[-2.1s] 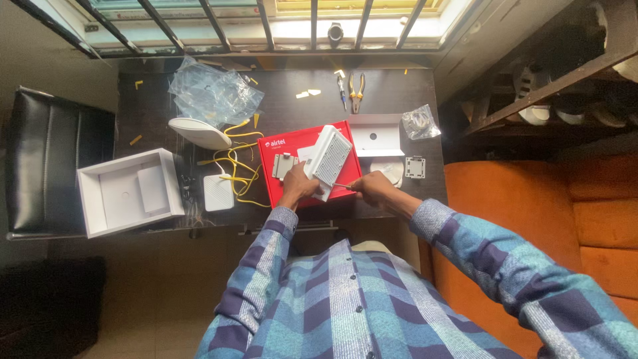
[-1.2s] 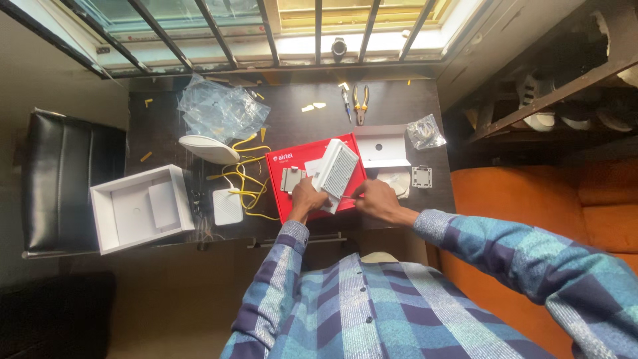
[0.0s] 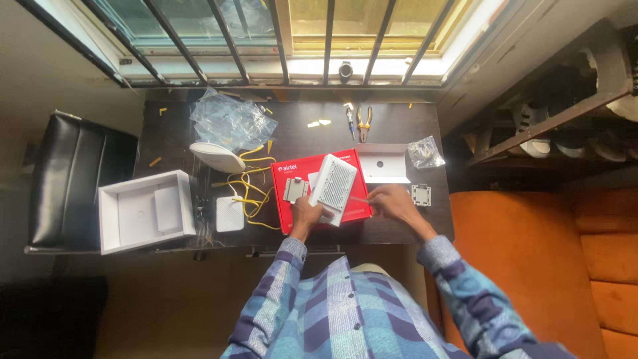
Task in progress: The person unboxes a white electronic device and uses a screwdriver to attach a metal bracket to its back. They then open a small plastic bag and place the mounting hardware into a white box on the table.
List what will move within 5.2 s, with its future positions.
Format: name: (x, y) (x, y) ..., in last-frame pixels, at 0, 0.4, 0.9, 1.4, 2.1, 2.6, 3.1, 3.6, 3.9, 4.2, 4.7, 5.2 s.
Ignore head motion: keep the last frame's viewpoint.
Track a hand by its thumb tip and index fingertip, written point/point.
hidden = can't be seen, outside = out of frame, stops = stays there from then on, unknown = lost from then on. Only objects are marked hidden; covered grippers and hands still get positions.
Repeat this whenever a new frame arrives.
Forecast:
black-handled screwdriver: (367, 201) (363, 196) (355, 198) (356, 195) (354, 193) (354, 193) (354, 193) hidden hidden hidden hidden hidden
small metal screw: hidden hidden hidden hidden hidden hidden (365, 168) (336, 198) (333, 199) (325, 196) (320, 197) (317, 201)
left hand: (328, 213)/(323, 205) (341, 212)/(324, 210) (345, 216)/(316, 220) (331, 202)/(315, 213) (329, 207)/(314, 215) (330, 207)/(317, 219) (326, 207)/(314, 215) (334, 201)/(334, 199) (330, 202)/(332, 201) (325, 200)/(328, 200) (318, 195)/(328, 203) (314, 200)/(322, 209)
right hand: (377, 200)/(371, 200) (364, 207)/(367, 194) (356, 201)/(362, 193) (357, 189)/(360, 190) (385, 175)/(386, 174) (376, 172)/(378, 172) (366, 164)/(364, 164) (339, 195)/(340, 188) (335, 197)/(336, 192) (325, 194)/(325, 197) (323, 197)/(319, 194) (319, 201)/(319, 200)

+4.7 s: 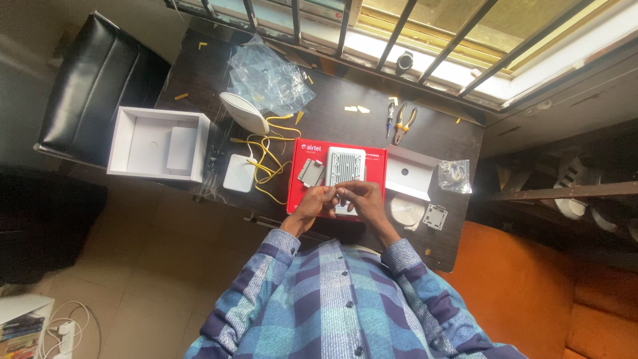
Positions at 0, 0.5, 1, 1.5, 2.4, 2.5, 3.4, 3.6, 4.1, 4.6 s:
left hand: (334, 187)/(341, 197) (328, 190)/(333, 200) (319, 189)/(320, 193) (319, 194)/(321, 197) (321, 195)/(323, 198) (321, 195)/(323, 198) (329, 200)/(321, 194) (328, 200)/(322, 193) (322, 194)/(319, 189) (347, 197)/(348, 186)
right hand: (339, 191)/(336, 186) (334, 193)/(334, 191) (334, 192)/(336, 190) (332, 193)/(333, 193) (332, 196)/(332, 193) (333, 197)/(331, 194) (368, 206)/(373, 203) (370, 204)/(372, 201) (365, 202)/(373, 200) (373, 200)/(365, 194)

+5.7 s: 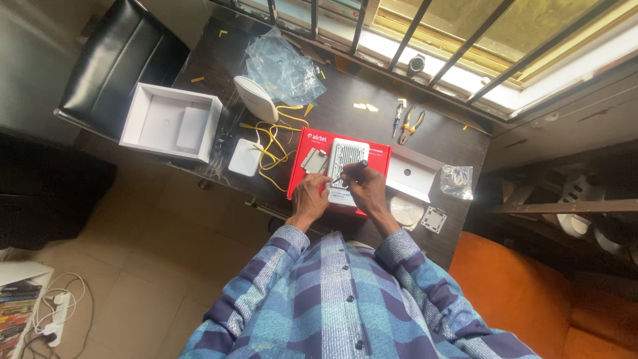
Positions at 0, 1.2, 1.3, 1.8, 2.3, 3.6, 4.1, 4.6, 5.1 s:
black-handled screwdriver: (353, 171) (342, 173) (342, 174) (340, 169) (349, 167) (348, 164) (347, 162) (354, 154) (349, 163)
left hand: (327, 190)/(329, 180) (338, 189)/(333, 176) (343, 184)/(334, 178) (334, 178)/(336, 172) (335, 182)/(340, 174) (341, 170)/(355, 153) (350, 177)/(344, 163) (348, 170)/(352, 157) (350, 179)/(346, 166)
right hand: (344, 175)/(345, 170) (330, 180)/(343, 176) (330, 182)/(346, 177) (354, 187)/(354, 163) (346, 178)/(348, 168) (346, 168)/(352, 167) (343, 153)/(351, 175) (348, 163)/(345, 157) (348, 154)/(354, 173)

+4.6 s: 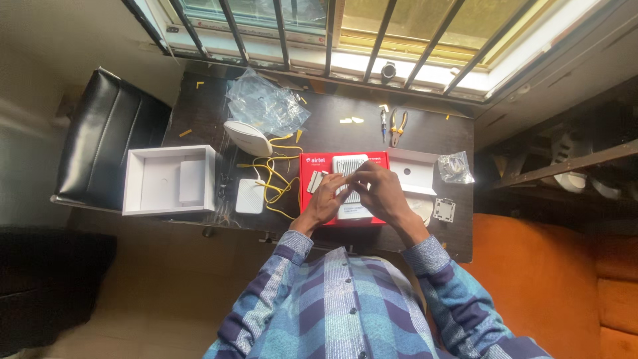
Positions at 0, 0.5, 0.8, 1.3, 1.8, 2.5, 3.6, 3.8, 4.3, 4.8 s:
black-handled screwdriver: (356, 175) (352, 183) (357, 182) (349, 183) (355, 181) (351, 183) (355, 180) (355, 183) (352, 186) (351, 189)
left hand: (351, 189)/(352, 176) (356, 198)/(349, 186) (352, 192)/(350, 182) (351, 201)/(347, 183) (354, 193)/(352, 183) (353, 194)/(349, 182) (350, 192)/(350, 183) (348, 190)/(349, 180) (343, 207)/(332, 199) (358, 209)/(337, 210)
right hand: (351, 184)/(348, 179) (349, 175)/(359, 191) (350, 183)/(355, 174) (344, 185)/(364, 192) (348, 191)/(351, 178) (343, 183)/(365, 193) (352, 189)/(348, 177) (350, 188)/(351, 183) (350, 183)/(361, 187) (350, 196)/(351, 183)

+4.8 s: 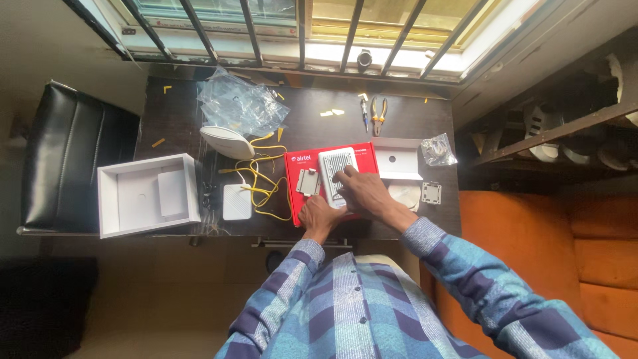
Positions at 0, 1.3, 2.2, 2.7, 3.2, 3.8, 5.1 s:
black-handled screwdriver: (341, 185) (356, 196) (356, 195) (361, 192) (370, 189) (370, 182) (373, 179)
left hand: (350, 203)/(328, 207) (336, 200)/(324, 184) (339, 192)/(323, 180) (344, 189)/(324, 177) (336, 199)/(321, 188) (356, 210)/(328, 212) (339, 193)/(329, 219)
right hand: (341, 193)/(340, 179) (361, 204)/(355, 194) (363, 204)/(360, 197) (364, 191)/(361, 193) (375, 189)/(366, 191) (368, 189)/(372, 182) (380, 166)/(381, 167)

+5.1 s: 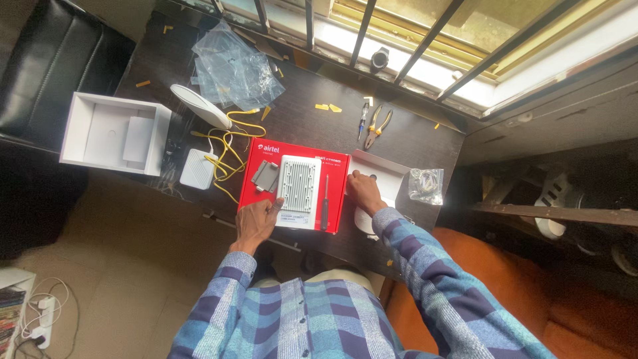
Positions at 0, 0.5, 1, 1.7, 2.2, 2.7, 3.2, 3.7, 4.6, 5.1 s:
black-handled screwdriver: (325, 206) (325, 206) (325, 206) (325, 206) hidden hidden hidden hidden (319, 200) (307, 196)
small metal screw: hidden (353, 177) (305, 210) (266, 196) (308, 174) (314, 162) hidden hidden hidden hidden
left hand: (283, 200)/(268, 221) (281, 200)/(275, 199) (301, 213)/(301, 209) (265, 196)/(270, 199) (277, 191)/(282, 174) (279, 208)/(289, 163) (278, 208)/(289, 164) (279, 208)/(290, 164) (281, 210)/(293, 165) (297, 171)/(298, 167)
right hand: (351, 182)/(353, 184) (359, 176)/(353, 177) (312, 208)/(307, 212) (265, 199)/(267, 195) (311, 175)/(312, 174) (314, 163)/(319, 163) (307, 163)/(308, 163) (307, 161)/(311, 162) (318, 211)/(329, 210) (314, 205)/(316, 196)

